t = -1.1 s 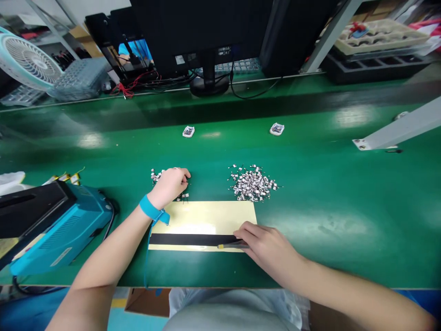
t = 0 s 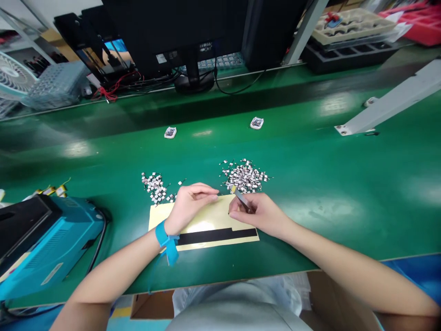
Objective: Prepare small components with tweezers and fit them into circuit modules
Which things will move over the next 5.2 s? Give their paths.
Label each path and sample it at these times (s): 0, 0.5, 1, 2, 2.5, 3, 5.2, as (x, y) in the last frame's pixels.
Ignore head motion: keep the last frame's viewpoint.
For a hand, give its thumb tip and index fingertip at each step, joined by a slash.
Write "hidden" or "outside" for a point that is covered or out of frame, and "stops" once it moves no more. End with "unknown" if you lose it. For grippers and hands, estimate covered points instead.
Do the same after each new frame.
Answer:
metal tweezers with yellow end: (242, 200) (241, 191) (238, 197) (269, 182) (277, 172) (300, 148) hidden
white-framed circuit module: (170, 132) (170, 132) (170, 132) (170, 132) (142, 138) hidden (97, 122)
white-framed circuit module: (256, 122) (256, 122) (256, 122) (256, 122) (256, 122) (256, 122) (227, 94)
left hand: (218, 196)/(218, 193) (222, 205)/(224, 194) (222, 211)/(228, 203) (172, 153)/(163, 141) (160, 137)/(155, 135) (175, 151)/(164, 109) (232, 115)/(224, 77)
right hand: (228, 214)/(232, 215) (228, 206)/(230, 209) (224, 211)/(229, 213) (258, 186)/(255, 186) unknown

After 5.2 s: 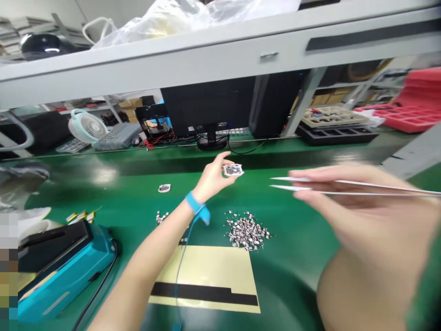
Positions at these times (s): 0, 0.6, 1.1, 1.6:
metal tweezers with yellow end: (358, 188) (309, 243) (311, 231) (315, 228)
white-framed circuit module: (233, 170) (230, 202) (232, 212) (232, 215)
left hand: (238, 179)/(233, 155) (228, 214)/(228, 206) (229, 228)/(214, 230) (231, 232)/(225, 235)
right hand: (285, 191)/(298, 179) (240, 227)/(236, 220) (244, 229)/(244, 216) (242, 237)/(248, 222)

